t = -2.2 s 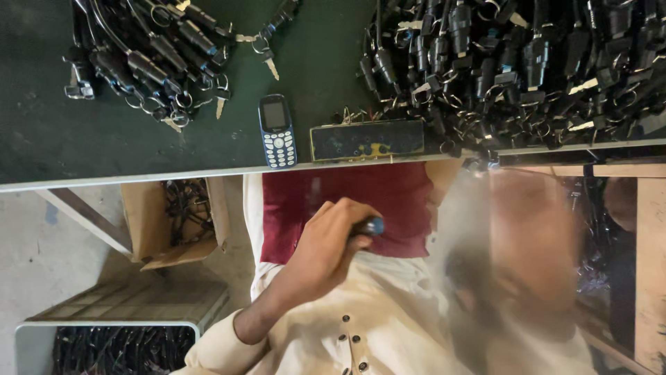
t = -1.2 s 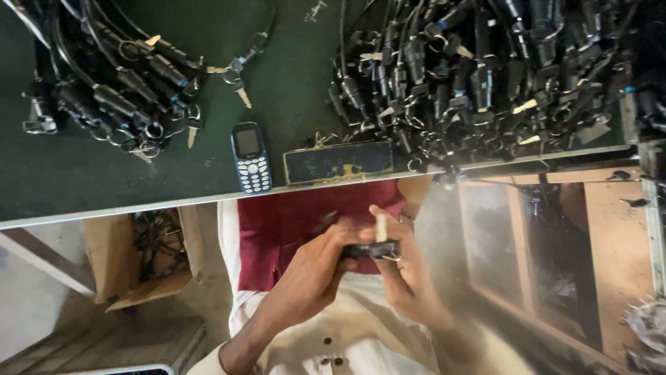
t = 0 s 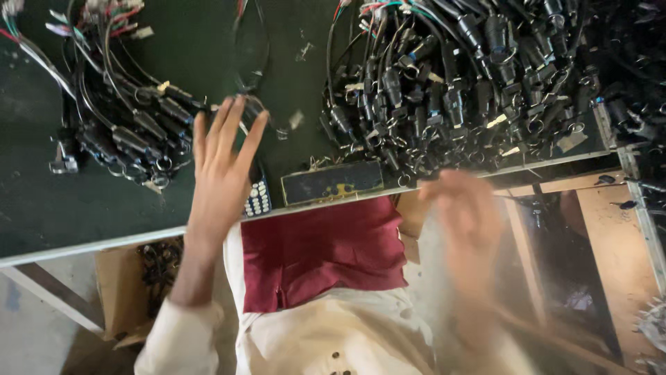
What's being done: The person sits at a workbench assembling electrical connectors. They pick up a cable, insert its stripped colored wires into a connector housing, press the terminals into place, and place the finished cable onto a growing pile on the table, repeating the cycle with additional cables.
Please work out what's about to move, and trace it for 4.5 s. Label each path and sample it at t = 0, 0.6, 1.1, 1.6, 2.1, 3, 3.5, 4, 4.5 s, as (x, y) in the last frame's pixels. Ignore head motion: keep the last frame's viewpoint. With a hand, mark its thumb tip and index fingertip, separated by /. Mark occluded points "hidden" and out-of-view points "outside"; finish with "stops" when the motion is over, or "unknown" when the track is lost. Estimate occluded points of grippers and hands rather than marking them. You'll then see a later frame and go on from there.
black ignition switch with cable and keys: (253, 110) (245, 86) stops
black ignition switch with cable and keys: hidden (482, 84) (334, 205) (359, 221) (352, 214) (345, 225) (344, 232) (341, 231) (345, 236)
left hand: (244, 156)/(271, 113) (332, 242)/(336, 215) (330, 204)/(346, 202) (356, 220)/(362, 228) (347, 216)/(359, 213) (346, 224)/(346, 227) (345, 226)/(345, 228) (340, 229)/(343, 225) (343, 236)/(346, 231)
right hand: (445, 197)/(449, 178) (454, 102)/(466, 80) (391, 216)/(377, 220) (366, 192)/(360, 182) (348, 209)/(350, 186) (348, 210)/(340, 214) (346, 223)/(341, 225) (348, 222)/(353, 223) (354, 225)/(355, 228)

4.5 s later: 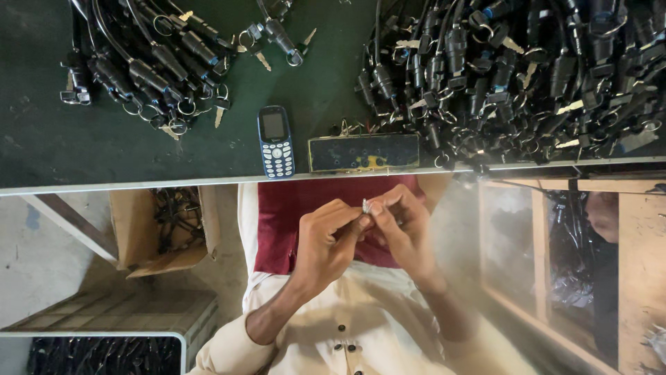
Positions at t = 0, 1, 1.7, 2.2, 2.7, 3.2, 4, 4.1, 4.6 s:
black ignition switch with cable and keys: (364, 216) (368, 250) (356, 237) (351, 241) (353, 238) (353, 243) (288, 56) stops
black ignition switch with cable and keys: hidden hidden hidden hidden hidden hidden outside outside (547, 97)
left hand: (366, 218)/(369, 214) (333, 277)/(330, 230) (365, 251)/(348, 237) (365, 253)/(360, 230) (366, 247)/(359, 226) (356, 256)/(369, 233) (372, 265)/(390, 250) (378, 274)/(394, 258) (368, 217)/(362, 171)
right hand: (376, 207)/(377, 210) (373, 267)/(357, 228) (405, 252)/(389, 230) (414, 227)/(424, 209) (388, 237)/(390, 217) (384, 255)/(401, 209) outside outside (500, 139)/(541, 113)

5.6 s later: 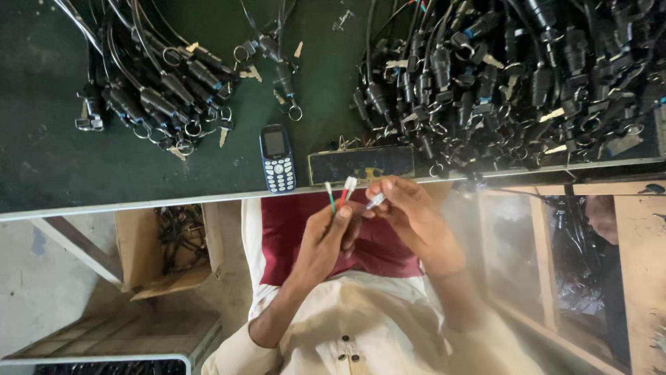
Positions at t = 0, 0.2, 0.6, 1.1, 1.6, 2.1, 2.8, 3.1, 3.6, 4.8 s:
black ignition switch with cable and keys: (341, 214) (339, 230) (356, 226) (360, 219) (365, 222) (367, 222) (363, 225) (360, 228) (345, 241) (347, 233)
left hand: (347, 207)/(366, 214) (346, 208)/(363, 201) (366, 223)/(372, 241) (364, 216)/(371, 232) (366, 223)/(366, 224) (369, 222)/(370, 233) (365, 225)/(366, 241) (362, 224)/(363, 237) (305, 247)/(304, 258) (361, 254)/(361, 229)
right hand: (388, 190)/(378, 190) (393, 184)/(382, 192) (361, 208)/(351, 206) (366, 207)/(359, 208) (371, 218)/(369, 217) (382, 208)/(376, 210) (379, 211)/(373, 208) (373, 213)/(373, 218) (345, 274)/(331, 227) (505, 203)/(494, 195)

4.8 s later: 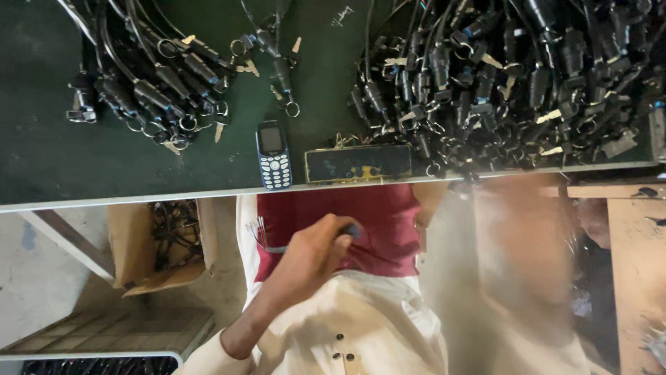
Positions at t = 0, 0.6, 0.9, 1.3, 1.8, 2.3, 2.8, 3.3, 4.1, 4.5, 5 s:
black ignition switch with cable and keys: (343, 231) (356, 242) (360, 244) (327, 311) (259, 99) (252, 92) stops
black ignition switch with cable and keys: hidden hidden hidden hidden hidden hidden outside (591, 28) (354, 201) (348, 209) (329, 202)
left hand: (357, 252)/(357, 228) (366, 259)/(368, 234) (363, 260)/(372, 234) (353, 296)/(358, 278) (263, 162)/(298, 139) (351, 263)/(376, 256) (354, 255)/(370, 249) (347, 250)/(366, 244) (355, 202)/(367, 203) (349, 201)/(358, 200) (342, 201)/(349, 197)
right hand: (501, 203)/(490, 195) (419, 224)/(418, 204) (376, 236)/(377, 232) (431, 261)/(426, 220) (452, 217)/(444, 203) (526, 12)/outside (527, 5)/outside outside (384, 165)/(368, 166) (372, 214)/(373, 200) (386, 188)/(376, 191)

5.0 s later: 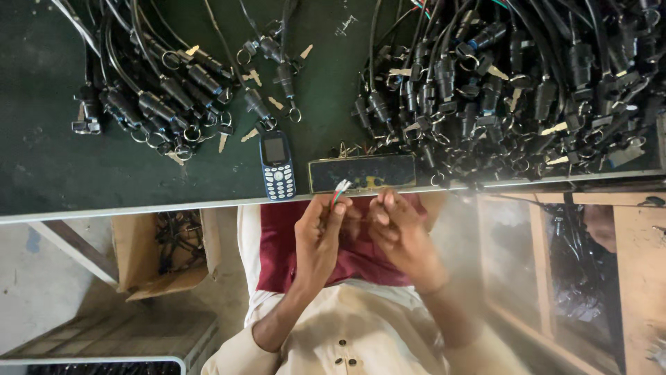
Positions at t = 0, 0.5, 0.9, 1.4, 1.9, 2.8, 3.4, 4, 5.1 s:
black ignition switch with cable and keys: (333, 210) (354, 226) (356, 230) (358, 235) (356, 238) (340, 271) (359, 263) (337, 244) (363, 253)
left hand: (346, 210)/(352, 205) (360, 227)/(366, 222) (360, 231)/(361, 234) (359, 237)/(366, 232) (357, 235)/(362, 237) (274, 240)/(292, 234) (358, 280)/(353, 237) (350, 260)/(350, 236) (356, 275)/(368, 245)
right hand: (389, 196)/(380, 199) (366, 213)/(360, 210) (362, 221)/(361, 225) (366, 221)/(362, 217) (360, 230)/(361, 221) (344, 286)/(331, 258) (384, 273)/(368, 239) (519, 213)/(503, 207) (386, 256)/(370, 218)

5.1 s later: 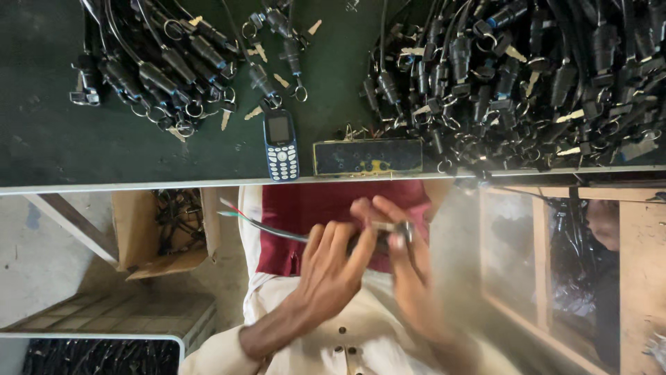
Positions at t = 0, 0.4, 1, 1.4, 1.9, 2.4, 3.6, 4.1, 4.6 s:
black ignition switch with cable and keys: (278, 23) (278, 23) (278, 23) outside (293, 6) (286, 34) hidden hidden hidden
black ignition switch with cable and keys: (292, 54) (292, 54) (292, 54) (299, 18) (283, 3) (280, 27) hidden hidden hidden
black ignition switch with cable and keys: (364, 240) (280, 64) (291, 49) (321, 17) (301, 28) (301, 41) hidden hidden hidden
left hand: (358, 260)/(371, 230) (280, 109)/(301, 66) (282, 200)/(280, 175) (267, 199)/(266, 177) (262, 69)/(257, 43) (125, 31)/(89, 9) (300, 268)/(317, 237) (336, 257)/(345, 237) (374, 243)/(384, 215)
right hand: (390, 241)/(375, 202) (453, 218)/(441, 168) outside outside outside outside outside outside outside

